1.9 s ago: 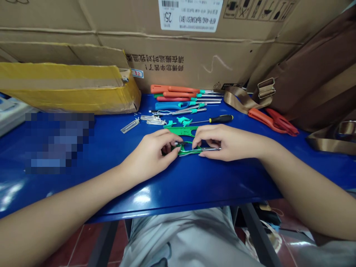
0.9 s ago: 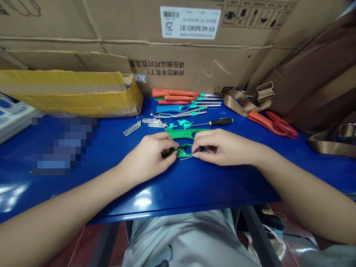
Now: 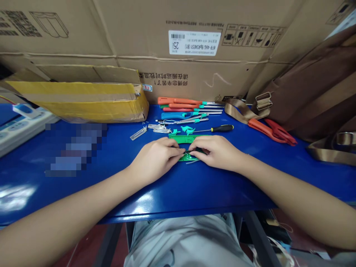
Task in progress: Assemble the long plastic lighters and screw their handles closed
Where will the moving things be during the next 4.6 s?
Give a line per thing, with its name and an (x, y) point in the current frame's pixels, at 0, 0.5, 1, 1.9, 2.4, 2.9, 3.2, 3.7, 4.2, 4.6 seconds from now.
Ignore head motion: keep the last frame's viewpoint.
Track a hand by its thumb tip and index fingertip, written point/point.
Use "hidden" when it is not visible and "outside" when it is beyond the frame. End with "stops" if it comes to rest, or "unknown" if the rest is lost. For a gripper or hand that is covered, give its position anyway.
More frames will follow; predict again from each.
green lighter body with metal nozzle: (187, 158) (187, 158) (187, 158) (188, 158) (191, 157) (191, 158) (191, 159) (191, 159) (193, 163) (194, 167)
left hand: (183, 155)/(185, 155) (183, 162)/(186, 158) (185, 162)/(188, 154) (185, 162)/(188, 155) (187, 162)/(187, 156) (187, 163)/(190, 155) (186, 163)/(190, 156) (187, 163)/(192, 154) (188, 167)/(194, 157) (189, 172)/(195, 163)
right hand: (191, 153)/(189, 153) (195, 154)/(188, 156) (197, 154)/(190, 156) (197, 155)/(190, 157) (199, 152)/(194, 153) (198, 154)/(198, 156) (198, 153)/(198, 155) (197, 153)/(197, 154) (199, 136)/(193, 129) (200, 136)/(200, 133)

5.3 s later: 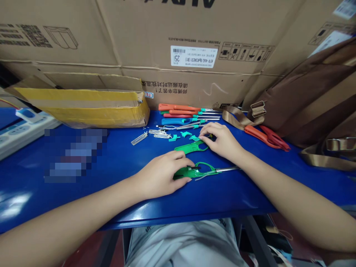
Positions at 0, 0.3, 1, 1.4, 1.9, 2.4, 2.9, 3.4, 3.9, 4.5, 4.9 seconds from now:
green lighter body with metal nozzle: (195, 173) (193, 170) (188, 165) (188, 165) (187, 164) (186, 164) (186, 164) (185, 164) (186, 163) stops
teal plastic trigger: (195, 138) (195, 138) (198, 157) (199, 159) (196, 159) (195, 159) (196, 159) (195, 159) (196, 159) (197, 161) (195, 159)
left hand: (189, 178)/(195, 168) (187, 175)/(193, 166) (183, 170)/(188, 161) (183, 169)/(188, 161) (184, 169)/(188, 160) (184, 169)/(188, 161) (184, 168)/(188, 160) (184, 169)/(187, 160) (183, 168)/(188, 158) (185, 168)/(194, 162) (183, 167)/(192, 160)
right hand: (200, 136)/(201, 139) (200, 139)/(198, 137) (205, 159)/(208, 161) (207, 159)/(207, 164) (203, 161)/(206, 166) (202, 161)/(205, 167) (203, 158)/(205, 165) (202, 159)/(204, 165) (203, 160)/(204, 167) (200, 160)/(201, 164) (196, 158)/(201, 161)

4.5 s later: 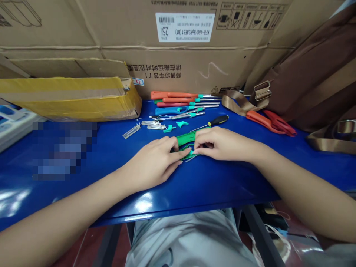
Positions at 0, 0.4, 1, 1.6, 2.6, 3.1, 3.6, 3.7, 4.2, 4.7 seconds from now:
teal plastic trigger: (191, 153) (190, 151) (190, 151) (187, 148) stops
left hand: (180, 161)/(191, 153) (179, 159)/(189, 152) (179, 158)/(191, 150) (179, 158)/(191, 153) (180, 157)/(191, 152) (180, 157)/(191, 152) (181, 157)/(191, 153) (181, 157)/(190, 153) (181, 157)/(187, 156) (181, 157)/(185, 157)

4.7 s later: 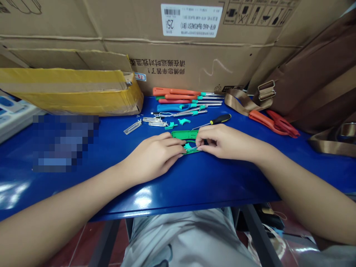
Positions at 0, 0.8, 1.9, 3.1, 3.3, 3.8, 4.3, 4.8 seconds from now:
green lighter body with metal nozzle: (189, 151) (189, 151) (189, 150) (180, 150) (182, 151) (186, 151) stops
clear plastic fuel tank: (132, 127) (132, 127) (132, 127) (142, 126) (172, 138) (178, 145) (175, 145) (175, 144)
left hand: (183, 154)/(185, 154) (182, 154)/(185, 152) (180, 153)/(186, 149) (145, 129)/(142, 129) (174, 142)/(171, 142) (184, 150)/(182, 148) (184, 148)/(185, 148) (185, 149)/(186, 147)
right hand: (202, 147)/(200, 150) (207, 148)/(213, 148) (203, 149)/(209, 148) (194, 150)/(196, 150) (195, 148)/(196, 149) (195, 147)/(192, 143) (194, 146)/(194, 146) (194, 150)/(196, 150)

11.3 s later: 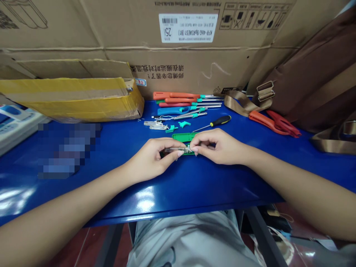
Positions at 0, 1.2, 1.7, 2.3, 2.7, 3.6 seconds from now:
right hand: (192, 150)/(192, 154) (194, 148)/(193, 152) (195, 148)/(193, 151) (198, 149)/(195, 145) (199, 149)/(196, 146) (199, 154)/(199, 153)

